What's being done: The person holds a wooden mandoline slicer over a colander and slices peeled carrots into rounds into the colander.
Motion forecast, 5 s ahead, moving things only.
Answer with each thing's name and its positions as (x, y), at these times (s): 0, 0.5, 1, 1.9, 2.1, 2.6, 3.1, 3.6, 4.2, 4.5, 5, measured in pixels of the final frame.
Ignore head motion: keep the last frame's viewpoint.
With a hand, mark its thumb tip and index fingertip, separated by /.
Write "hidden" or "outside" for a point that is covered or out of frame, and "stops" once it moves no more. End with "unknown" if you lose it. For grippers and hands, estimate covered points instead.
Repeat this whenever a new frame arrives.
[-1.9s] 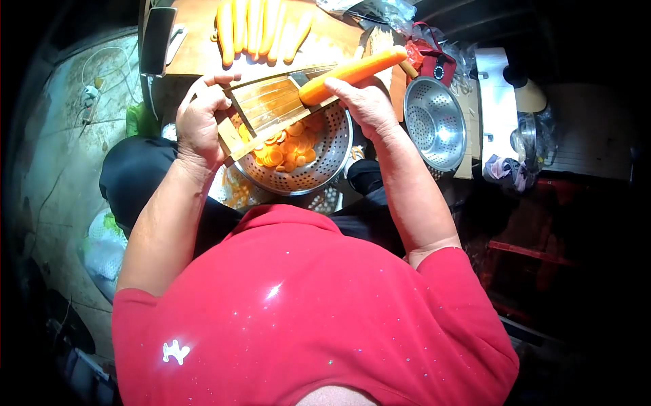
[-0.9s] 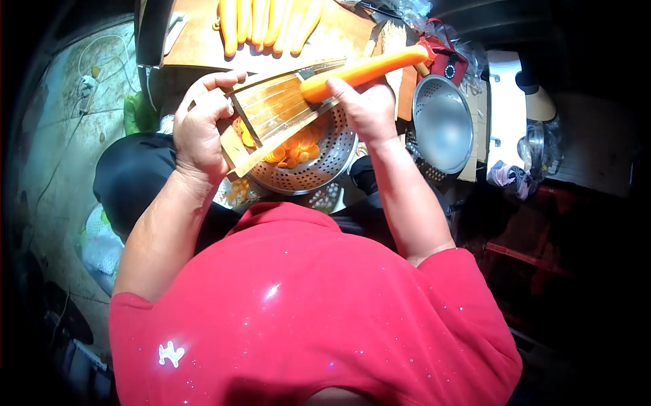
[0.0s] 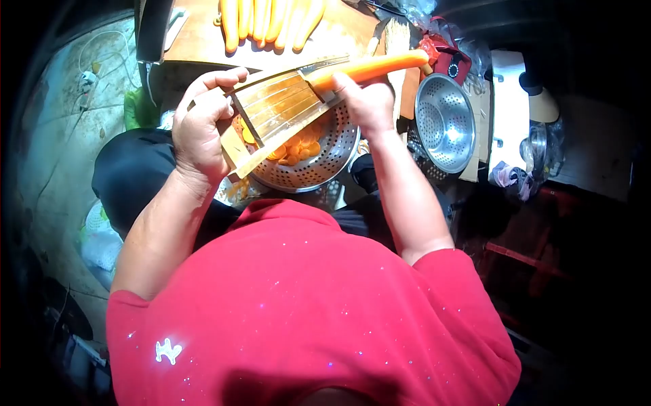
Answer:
peeled carrot: (368, 68) (379, 67) (372, 71) (356, 80) (365, 74) (372, 69) (360, 77) (366, 72) (339, 93) (363, 71) (347, 79)
right hand: (337, 75)/(342, 68) (349, 67)/(349, 67) (338, 73)/(342, 70) (311, 92)/(317, 88) (326, 82)/(331, 81) (335, 71)/(335, 77) (316, 82)/(320, 83) (331, 76)/(336, 77) (316, 97)/(316, 85) (343, 71)/(343, 71) (319, 85)/(320, 80)

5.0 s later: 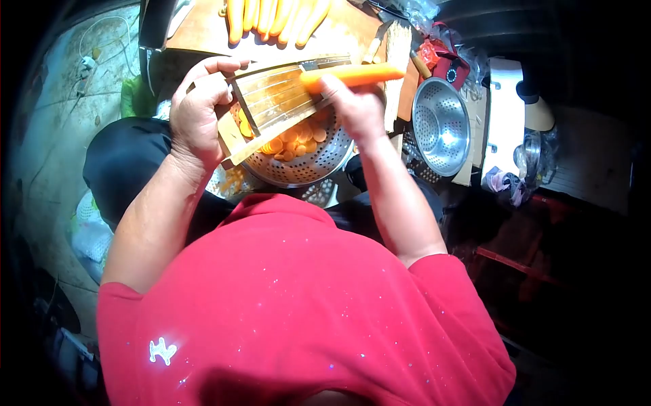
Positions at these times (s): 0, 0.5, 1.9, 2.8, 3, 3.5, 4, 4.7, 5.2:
peeled carrot: (352, 76) (339, 85) (351, 79) (333, 91) (364, 73) (359, 69) (349, 75) (358, 75) (357, 74)
right hand: (324, 80)/(325, 75) (306, 96)/(310, 82) (317, 82)/(319, 79) (322, 95)/(333, 78) (355, 71)/(358, 71) (346, 63)/(350, 66) (334, 75)/(343, 72) (343, 69)/(348, 71) (340, 67)/(344, 69)

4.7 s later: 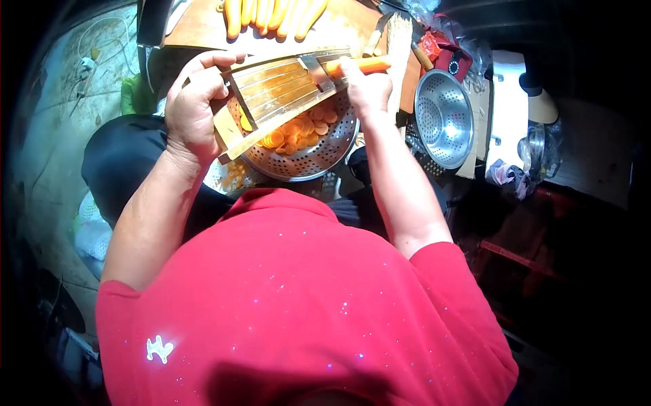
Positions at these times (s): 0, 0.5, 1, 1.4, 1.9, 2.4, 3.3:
peeled carrot: (358, 66) (357, 65) (345, 68) (352, 66) (353, 60) (352, 61) (347, 65)
right hand: (342, 60)/(348, 63) (339, 58)/(343, 60) (324, 65)/(329, 67) (332, 60)/(337, 64) (348, 63)/(352, 58) (346, 62)/(353, 59) (343, 63)/(345, 63)

